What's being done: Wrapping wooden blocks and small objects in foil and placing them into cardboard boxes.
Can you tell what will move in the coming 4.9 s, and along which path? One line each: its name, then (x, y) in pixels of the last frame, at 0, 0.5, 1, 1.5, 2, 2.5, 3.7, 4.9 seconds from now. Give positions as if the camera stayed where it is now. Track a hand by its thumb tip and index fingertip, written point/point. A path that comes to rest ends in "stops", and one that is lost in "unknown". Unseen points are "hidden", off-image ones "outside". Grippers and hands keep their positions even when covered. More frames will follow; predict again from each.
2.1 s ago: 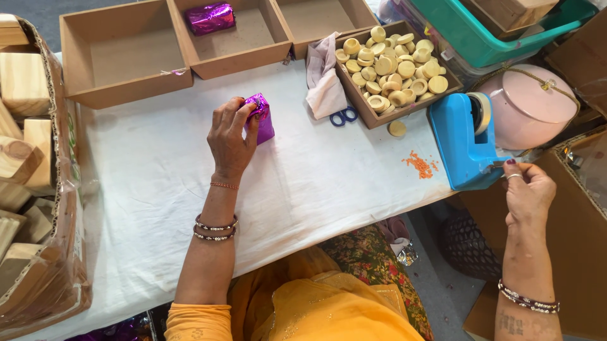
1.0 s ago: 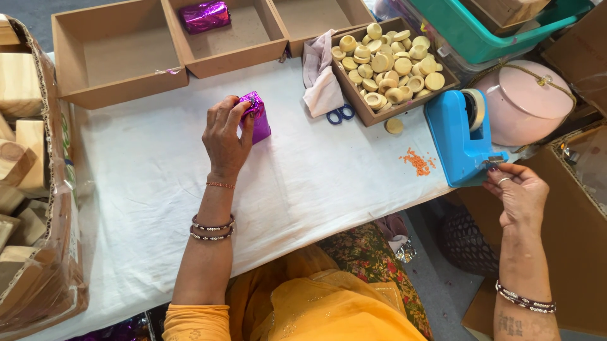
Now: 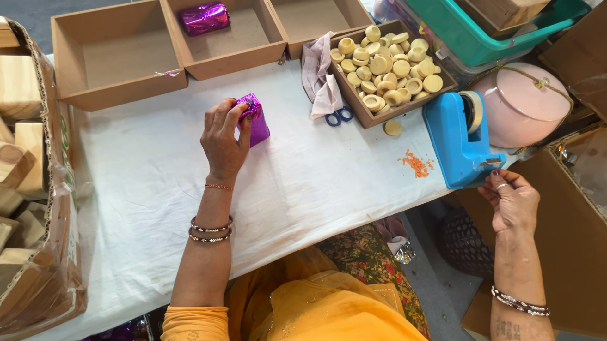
piece of clear tape: (493, 170) (494, 171) (496, 170) (499, 175) (345, 137) (268, 92) (264, 100) (264, 104)
left hand: (248, 114)/(245, 106) (248, 114)/(245, 105) (248, 114)/(246, 106) (249, 111)/(246, 103) (255, 114)/(254, 107) (261, 116)/(256, 107) (258, 117)/(253, 106) (256, 116)/(249, 105)
right hand: (495, 172)/(496, 173) (496, 171)/(498, 173) (496, 169)/(500, 172) (499, 179)/(502, 183) (349, 132)/(351, 130) (270, 83)/(274, 83) (267, 98)/(268, 95) (268, 106)/(267, 105)

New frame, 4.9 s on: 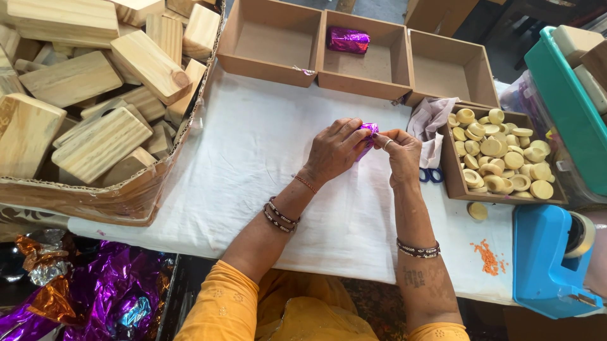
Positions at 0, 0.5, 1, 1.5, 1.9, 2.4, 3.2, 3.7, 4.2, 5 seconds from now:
purple foil-wrapped block: (367, 138) (365, 138) (366, 138) (365, 138) (363, 138) (364, 137) (356, 137) (354, 131) (342, 122) (342, 118)
left hand: (367, 141)/(368, 130) (370, 144)/(374, 125) (367, 142)/(368, 126) (367, 140)/(371, 122) (365, 139)/(366, 126) (361, 140)/(366, 123) (361, 142)/(349, 115) (357, 144)/(343, 117) (347, 130)/(334, 113) (338, 119)/(328, 111)
right hand: (376, 137)/(376, 136) (376, 138)/(376, 137) (375, 138)/(374, 136) (373, 138)/(379, 132) (374, 139)/(378, 132) (385, 135)/(382, 133) (390, 126)/(374, 130) (381, 127)/(366, 129) (365, 132)/(366, 127) (346, 148)/(355, 120)

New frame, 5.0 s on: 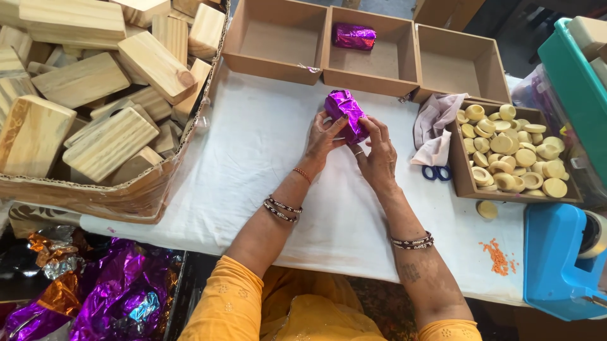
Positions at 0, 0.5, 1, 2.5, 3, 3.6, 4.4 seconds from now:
purple foil-wrapped block: (347, 117) (367, 122) (365, 125) (364, 125) (366, 124) (365, 128) (360, 131)
right hand: (351, 146)/(361, 118) (393, 123)/(380, 126) (393, 121)/(376, 131) (397, 122)/(374, 132) (395, 123)/(379, 127) (400, 121)/(376, 126) (391, 130)/(383, 118)

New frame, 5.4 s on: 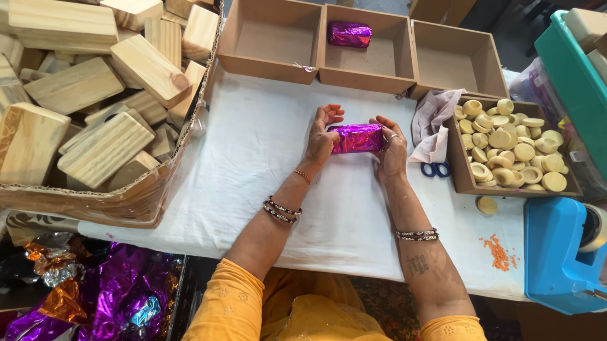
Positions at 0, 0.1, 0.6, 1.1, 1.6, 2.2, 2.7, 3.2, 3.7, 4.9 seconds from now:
purple foil-wrapped block: (357, 138) (357, 137) (359, 145) (345, 131) (346, 134) (355, 131) (394, 77) (387, 45) (381, 49) (377, 49)
left hand: (334, 137)/(339, 108) (334, 138)/(339, 108) (344, 138)/(344, 112) (333, 127)/(324, 103) (331, 120)/(321, 105) (335, 131)/(334, 124) (349, 133)/(348, 131) (349, 135)/(348, 137) (350, 135)/(350, 135) (344, 146)/(346, 144)
right hand: (387, 128)/(379, 116) (387, 129)/(378, 117) (389, 126)/(377, 119) (357, 136)/(367, 115) (344, 152)/(357, 123) (357, 148)/(371, 126) (392, 96)/(409, 79) (379, 52)/(392, 41) (386, 50)/(394, 46) (495, 268)/(500, 266)

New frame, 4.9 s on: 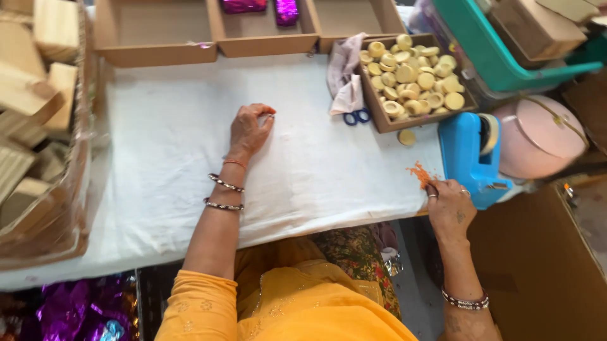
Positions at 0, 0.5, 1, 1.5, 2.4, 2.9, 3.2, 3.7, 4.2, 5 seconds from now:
wooden block with swivel lid: (21, 83) (21, 83) (21, 83) (21, 83) (21, 83) (21, 83) outside outside outside (263, 98)
left hand: (270, 117)/(272, 114) (264, 118)/(266, 116) (262, 117)/(263, 115) (265, 119)/(267, 116) (261, 118)/(262, 114) (84, 61)/(45, 38) (26, 78)/outside outside outside (270, 121)/(271, 104)
right hand: (429, 187)/(433, 184) (425, 175)/(428, 175) (363, 296)/(359, 295) (350, 251)/(342, 250) (276, 110)/(276, 109) (275, 109)/(276, 107) (274, 110)/(274, 109) (272, 109)/(273, 108) (273, 108)/(273, 108) (292, 101)/(293, 99)

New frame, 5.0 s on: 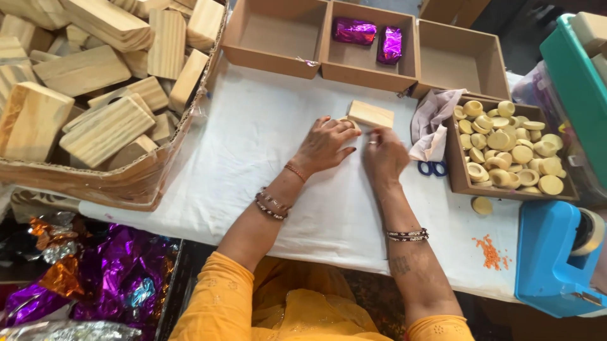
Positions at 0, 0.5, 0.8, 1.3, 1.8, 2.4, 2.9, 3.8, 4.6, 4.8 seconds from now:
wooden block with swivel lid: (353, 123) (362, 124) (355, 121) (361, 122) (353, 127) (369, 138) (364, 135) (348, 120) (344, 109) (349, 111)
pale pink cloth: (432, 124) (435, 106) (386, 124) (351, 125) (396, 137) (367, 139) (374, 137) (366, 144) (351, 145) (348, 154)
left hand: (351, 146)/(359, 131) (358, 144)/(365, 126) (355, 148)/(361, 127) (348, 120)/(349, 109) (346, 152)/(337, 109) (346, 153)/(342, 112) (355, 158)/(348, 129) (348, 134)/(346, 115) (343, 117)/(341, 106) (348, 119)/(343, 104)
right hand: (377, 134)/(378, 132) (403, 137)/(397, 128) (355, 148)/(352, 137) (358, 137)/(381, 110) (411, 131)/(411, 121) (371, 143)/(369, 128) (375, 140)/(375, 130) (359, 146)/(362, 134) (347, 151)/(349, 140) (352, 156)/(348, 142)

